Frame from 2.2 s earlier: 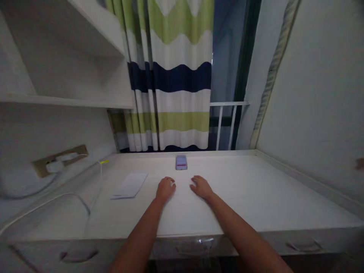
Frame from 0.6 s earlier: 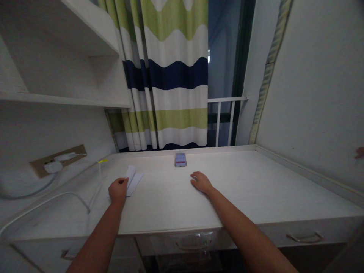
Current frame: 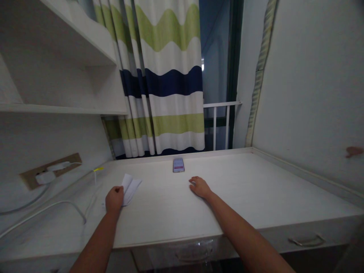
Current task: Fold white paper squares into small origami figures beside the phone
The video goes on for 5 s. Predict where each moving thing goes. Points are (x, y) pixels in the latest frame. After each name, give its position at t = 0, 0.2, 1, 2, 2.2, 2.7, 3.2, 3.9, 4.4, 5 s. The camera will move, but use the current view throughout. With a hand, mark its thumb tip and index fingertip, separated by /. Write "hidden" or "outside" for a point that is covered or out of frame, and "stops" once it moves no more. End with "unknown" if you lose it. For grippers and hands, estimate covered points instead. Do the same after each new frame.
white paper sheet: (127, 184) (122, 184) (165, 164) (185, 176) (185, 176) (185, 182) (184, 181) (183, 177) (186, 182) (186, 182)
left hand: (122, 187)/(124, 190) (118, 186)/(119, 187) (156, 167)/(158, 167) (179, 176)/(175, 176) (179, 177)/(176, 176) (176, 179)/(177, 177) (178, 175)/(177, 174) (180, 177)/(179, 177) (184, 181)/(182, 182) (184, 180)/(184, 183)
right hand: (191, 186)/(189, 182) (191, 187)/(189, 182) (188, 179)/(188, 175) (192, 176)/(194, 176) (191, 178)/(193, 176) (192, 178)/(189, 176) (193, 179)/(189, 178) (193, 177)/(192, 177) (189, 181)/(187, 180) (189, 181)/(188, 181)

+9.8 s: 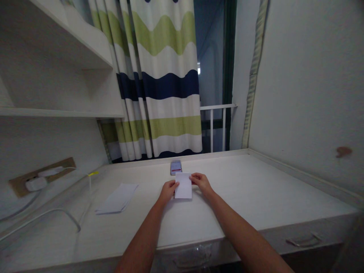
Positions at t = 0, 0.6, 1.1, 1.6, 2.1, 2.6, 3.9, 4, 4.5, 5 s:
white paper sheet: (184, 186) (184, 187) (185, 186) (184, 183) (184, 185) (183, 184) (183, 189) (183, 189) (184, 191) (186, 193)
left hand: (181, 183)/(180, 187) (182, 184)/(180, 188) (183, 184)/(181, 188) (180, 180)/(181, 179) (179, 182)/(179, 183) (181, 183)/(178, 176) (181, 182)/(182, 185) (182, 183)/(182, 185) (184, 185)/(183, 190) (185, 186)/(183, 193)
right hand: (189, 177)/(190, 177) (190, 176)/(191, 176) (191, 174)/(192, 175) (189, 180)/(189, 178) (191, 181)/(187, 182) (187, 181)/(187, 180) (186, 181)/(189, 183) (186, 182)/(188, 184) (185, 185)/(187, 186) (185, 186)/(186, 187)

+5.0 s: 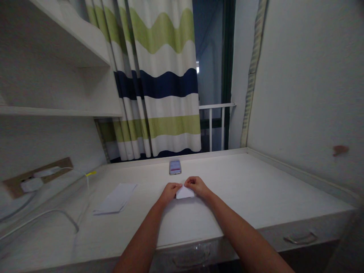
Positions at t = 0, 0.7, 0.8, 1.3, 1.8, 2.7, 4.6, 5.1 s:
white paper sheet: (185, 193) (182, 185) (181, 185) (181, 183) (185, 186) (182, 187) (175, 191) (177, 191)
left hand: (185, 185)/(182, 192) (178, 178)/(180, 184) (178, 178)/(180, 184) (179, 180)/(177, 179) (187, 189)/(183, 185) (181, 183)/(181, 181) (175, 180)/(174, 181) (177, 178)/(176, 182)
right hand: (184, 186)/(186, 186) (186, 178)/(187, 181) (186, 178)/(187, 181) (188, 177)/(185, 179) (186, 180)/(187, 182) (185, 183)/(187, 181) (182, 188)/(175, 185) (180, 186)/(178, 184)

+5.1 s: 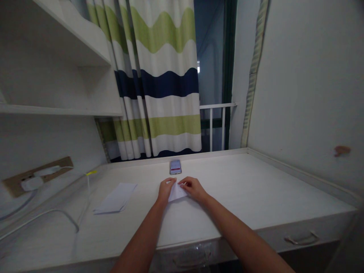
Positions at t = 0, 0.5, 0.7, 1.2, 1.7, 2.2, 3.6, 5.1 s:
white paper sheet: (177, 191) (180, 184) (181, 186) (184, 188) (183, 186) (180, 183) (185, 188) (185, 189)
left hand: (177, 178)/(176, 181) (183, 184)/(181, 179) (183, 186)/(181, 180) (185, 188)/(184, 183) (184, 186)/(182, 181) (181, 183)/(179, 179) (181, 179)/(182, 178) (182, 180)/(186, 180)
right hand: (180, 186)/(178, 184) (183, 183)/(184, 177) (183, 180)/(184, 181) (185, 180)/(186, 182) (185, 180)/(187, 184) (184, 181)/(186, 184) (185, 181)/(188, 183) (185, 180)/(190, 183)

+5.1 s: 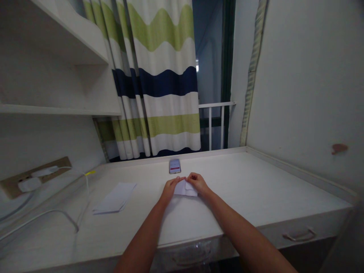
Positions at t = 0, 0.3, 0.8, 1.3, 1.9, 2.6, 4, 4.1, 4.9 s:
left hand: (182, 179)/(186, 179) (178, 176)/(182, 179) (186, 184)/(187, 188) (185, 185)/(187, 189) (186, 185)/(186, 191) (188, 190)/(185, 193) (188, 188)/(184, 194) (188, 188)/(185, 194) (184, 182)/(184, 189)
right hand: (185, 179)/(189, 182) (184, 180)/(188, 183) (183, 181)/(186, 183) (183, 181)/(183, 182) (184, 180)/(184, 184) (183, 180)/(187, 186) (182, 183)/(183, 186) (182, 183)/(183, 186) (186, 178)/(186, 182)

